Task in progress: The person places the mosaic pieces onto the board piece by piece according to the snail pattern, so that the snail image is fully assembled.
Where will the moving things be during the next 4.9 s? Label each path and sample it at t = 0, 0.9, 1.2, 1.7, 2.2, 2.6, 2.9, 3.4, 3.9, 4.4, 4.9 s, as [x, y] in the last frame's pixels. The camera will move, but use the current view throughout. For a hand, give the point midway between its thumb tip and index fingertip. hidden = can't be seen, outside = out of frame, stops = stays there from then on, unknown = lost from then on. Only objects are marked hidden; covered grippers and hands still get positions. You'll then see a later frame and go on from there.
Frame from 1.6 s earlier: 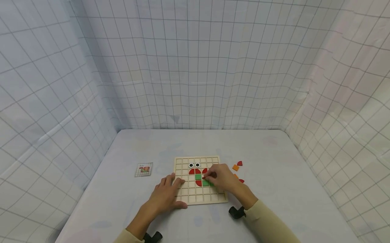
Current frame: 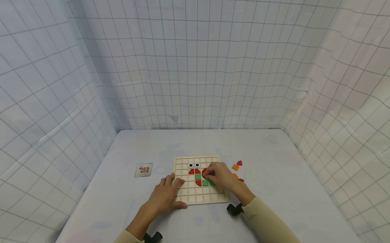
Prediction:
orange square mosaic piece: [235, 167] [235, 167] [235, 167] [235, 168] [235, 168] [233, 166] [229, 166] [219, 170] [214, 171] stops
right hand: [198, 177] [219, 166] [227, 166] [229, 169] [229, 169] [227, 167] [222, 167] [213, 170] [208, 172] stops

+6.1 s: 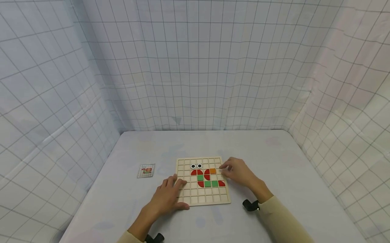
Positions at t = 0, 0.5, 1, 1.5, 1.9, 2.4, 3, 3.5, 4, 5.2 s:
orange square mosaic piece: [237, 178] [237, 178] [237, 178] [237, 178] [236, 177] [232, 176] [222, 176] [217, 178] [216, 177] [213, 177]
right hand: [215, 171] [224, 176] [229, 179] [229, 179] [229, 179] [224, 176] [216, 178] [211, 179] [210, 179] [207, 178]

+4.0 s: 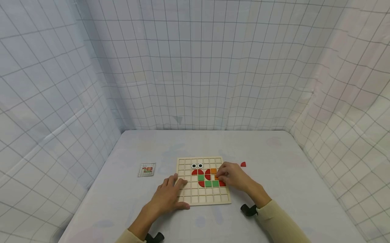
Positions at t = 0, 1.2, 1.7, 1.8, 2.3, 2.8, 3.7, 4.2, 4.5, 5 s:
right hand: [211, 178] [208, 178] [214, 172] [217, 170] [231, 164] [235, 165] [236, 168] [236, 170] [234, 169] [231, 167]

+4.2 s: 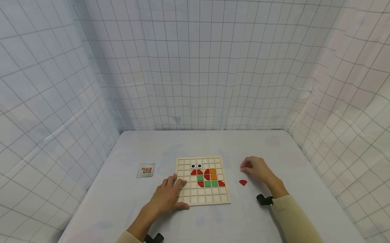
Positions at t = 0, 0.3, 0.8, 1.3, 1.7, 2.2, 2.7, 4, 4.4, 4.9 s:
red quarter-circle mosaic piece: [242, 166] [241, 165] [237, 165] [228, 165] [223, 167] [219, 169] stops
right hand: [235, 170] [234, 169] [230, 167] [221, 167] [216, 167] [212, 168] [212, 168] [220, 173] [231, 178] [235, 183]

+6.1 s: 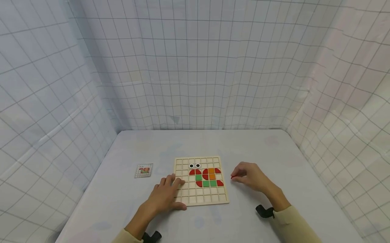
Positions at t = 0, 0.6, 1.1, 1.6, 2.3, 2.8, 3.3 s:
red quarter-circle mosaic piece: [233, 177] [222, 176] [221, 178] [221, 176] stops
right hand: [226, 179] [215, 178] stops

